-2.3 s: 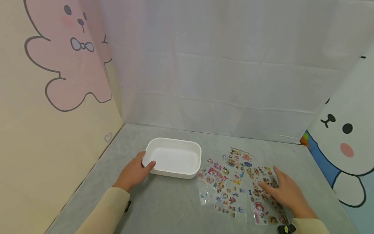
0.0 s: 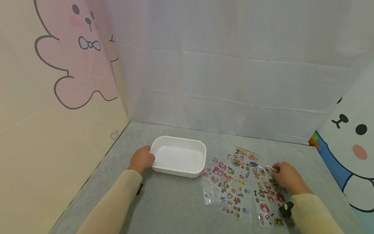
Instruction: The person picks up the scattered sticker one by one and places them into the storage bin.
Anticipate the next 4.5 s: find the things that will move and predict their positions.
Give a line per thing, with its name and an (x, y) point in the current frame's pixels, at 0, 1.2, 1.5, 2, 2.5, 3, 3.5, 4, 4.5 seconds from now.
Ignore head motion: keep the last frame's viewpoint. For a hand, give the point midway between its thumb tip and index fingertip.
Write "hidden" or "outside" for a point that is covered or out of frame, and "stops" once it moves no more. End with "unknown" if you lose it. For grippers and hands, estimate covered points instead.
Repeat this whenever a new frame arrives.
clear sticker sheet with small yellow and brown figures: (266, 177) (270, 178) (271, 176) (268, 173) (270, 169) (251, 165) (232, 163) (214, 160) (205, 149)
right hand: (273, 172) (277, 167) (282, 164) (279, 165) (281, 162) (260, 155) (243, 151) (225, 148) (216, 140)

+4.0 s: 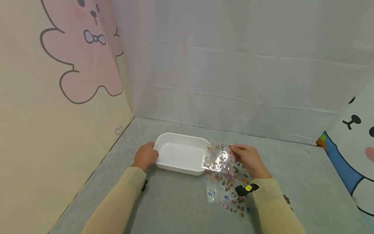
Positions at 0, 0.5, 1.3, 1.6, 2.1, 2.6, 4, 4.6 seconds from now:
clear sticker sheet with small yellow and brown figures: (219, 159) (209, 147) (193, 151) (191, 151) (186, 154) (184, 158) (181, 159) (181, 159)
right hand: (230, 147) (221, 139) (203, 140) (200, 140) (195, 143) (196, 144) (216, 158) (244, 172)

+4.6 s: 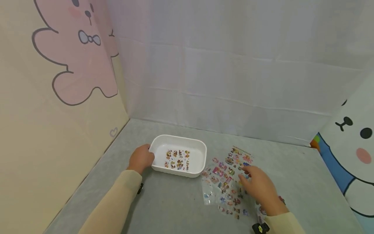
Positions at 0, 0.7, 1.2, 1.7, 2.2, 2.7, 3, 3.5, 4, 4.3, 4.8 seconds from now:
clear sticker sheet with red badges and blue bones: (264, 211) (264, 211) (264, 211) (264, 211) (264, 211) (264, 211) (272, 212) (273, 213) (274, 215) (275, 213) (274, 212)
right hand: (240, 173) (266, 199) (270, 198) (273, 200) (272, 204) (273, 206) (272, 206) (274, 206) (276, 204) stops

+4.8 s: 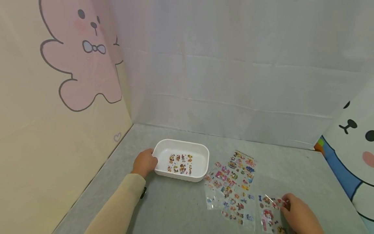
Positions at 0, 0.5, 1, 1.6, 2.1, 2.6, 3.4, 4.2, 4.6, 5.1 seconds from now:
clear sticker sheet with red badges and blue bones: (275, 215) (273, 212) (270, 209) (271, 207) (269, 201) (263, 198) (243, 190) (220, 176) (211, 170) (201, 170)
right hand: (282, 209) (282, 203) (280, 198) (282, 195) (280, 189) (276, 186) (256, 177) (232, 162) (221, 158) (211, 156)

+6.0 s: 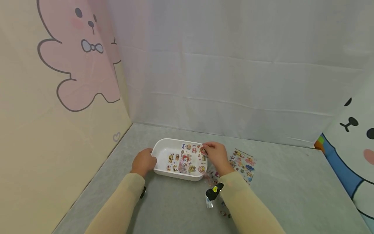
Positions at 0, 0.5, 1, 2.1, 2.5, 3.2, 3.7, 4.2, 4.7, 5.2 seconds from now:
clear sticker sheet with red badges and blue bones: (193, 159) (188, 158) (183, 159) (182, 164) stops
right hand: (202, 145) (197, 143) (192, 145) (195, 151) (203, 150) (232, 152) (244, 157) (252, 159) stops

